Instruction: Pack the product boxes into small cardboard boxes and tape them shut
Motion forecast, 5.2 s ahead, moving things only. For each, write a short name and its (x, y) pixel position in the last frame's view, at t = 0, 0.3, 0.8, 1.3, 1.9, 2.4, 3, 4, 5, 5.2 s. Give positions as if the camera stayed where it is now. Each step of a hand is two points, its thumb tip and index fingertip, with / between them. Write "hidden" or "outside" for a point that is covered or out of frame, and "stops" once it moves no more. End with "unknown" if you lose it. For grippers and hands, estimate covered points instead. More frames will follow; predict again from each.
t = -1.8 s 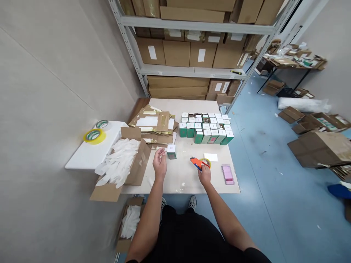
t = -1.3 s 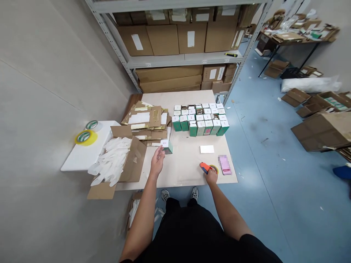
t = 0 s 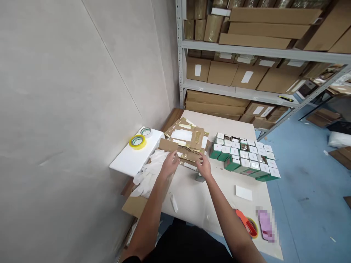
small brown cardboard box: (187, 137) (187, 137) (186, 137) (189, 133) (209, 132) (228, 162) (218, 183) (216, 195) (218, 200) (218, 199)
left hand: (179, 158)/(178, 150) (173, 138)/(174, 136) (175, 139)/(174, 136) (177, 130)/(178, 128) (189, 127)/(189, 125) unknown
right hand: (197, 160)/(198, 152) (189, 146)/(192, 139) (190, 151)/(190, 145) (191, 148)/(192, 144) (226, 146)/(228, 143) (255, 180)/(255, 178) (241, 195)/(239, 187) (232, 202)/(231, 197) (234, 211)/(233, 203) (233, 209)/(232, 201)

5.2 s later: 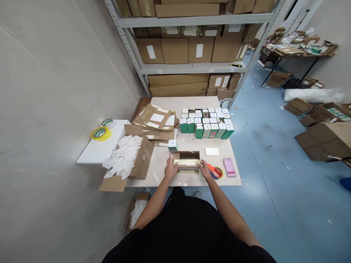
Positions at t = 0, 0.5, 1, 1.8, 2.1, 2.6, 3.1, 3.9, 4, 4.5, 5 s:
left hand: (179, 165)/(171, 153) (179, 165)/(175, 156) (184, 164)/(175, 156) (185, 165)/(180, 156) stops
right hand: (198, 164)/(200, 160) (198, 164)/(201, 158) (198, 164)/(198, 158) (199, 164)/(199, 158) (199, 164)/(199, 157) (197, 163)/(197, 153) (204, 161)/(206, 153) (212, 176)/(212, 174) (211, 177)/(212, 173) (210, 176)/(212, 172) (217, 173)/(217, 172)

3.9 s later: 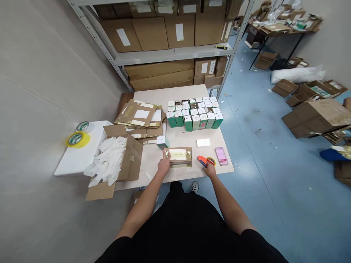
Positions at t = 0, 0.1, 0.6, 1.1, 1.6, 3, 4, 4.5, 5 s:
orange and blue tape dispenser: (206, 161) (205, 161) (205, 162) (208, 161) (199, 143) (183, 154) (180, 155) (182, 158) (183, 159)
left hand: (170, 163)/(170, 153) (169, 163)/(169, 153) (169, 163)/(170, 153) (171, 163)/(170, 153) (171, 163)/(170, 153) (176, 147)/(178, 147) (171, 148)/(169, 140) (176, 148)/(176, 149) (176, 146)/(174, 141)
right hand: (205, 168)/(205, 165) (205, 168)/(205, 165) (203, 168)/(205, 163) (210, 164)/(210, 163) (201, 149)/(200, 147) (183, 159)/(182, 154) (184, 160)/(182, 156) (185, 163)/(186, 160) (186, 164)/(186, 160)

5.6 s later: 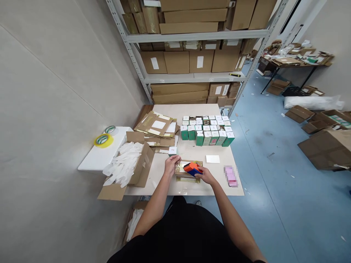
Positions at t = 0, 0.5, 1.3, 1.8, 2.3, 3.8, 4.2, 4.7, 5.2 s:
orange and blue tape dispenser: (192, 169) (191, 165) (198, 165) (197, 165) (198, 167) (192, 170) (191, 170) (207, 171) (211, 177)
left hand: (180, 157)/(179, 157) (176, 162)/(175, 163) (173, 165)/(172, 165) (176, 167)/(173, 167) (186, 179)/(186, 161) (180, 180)/(179, 163) (183, 178)/(181, 167) stops
right hand: (194, 175)/(193, 170) (193, 165)/(194, 161) (199, 165)/(201, 164) (198, 165)/(201, 165) (199, 166)/(202, 166) (193, 169)/(198, 168) (192, 169)/(197, 168) (207, 171)/(212, 170) (203, 175)/(206, 174)

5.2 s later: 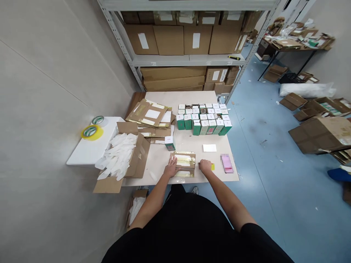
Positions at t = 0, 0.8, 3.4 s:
small brown cardboard box: (184, 164) (184, 164) (189, 155)
right hand: (200, 165)/(203, 164) (201, 162)/(200, 162) (202, 159)/(202, 157)

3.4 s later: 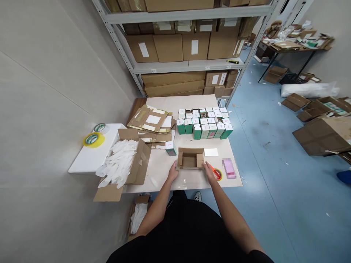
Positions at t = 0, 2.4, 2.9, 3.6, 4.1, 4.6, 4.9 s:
small brown cardboard box: (190, 159) (177, 171) (157, 178) (154, 182) (156, 180) (157, 180) (154, 183)
left hand: (179, 170)/(176, 160) (170, 184)/(171, 184) (152, 194)/(153, 194) (150, 198)/(151, 198) (152, 196)/(153, 197) (153, 196)/(155, 196) (151, 199)/(153, 200)
right hand: (204, 163)/(203, 161) (187, 170)/(189, 165) (151, 164)/(151, 154) (131, 157)/(131, 152) (130, 153)/(131, 152) (134, 166)/(128, 161) (130, 164)/(130, 162)

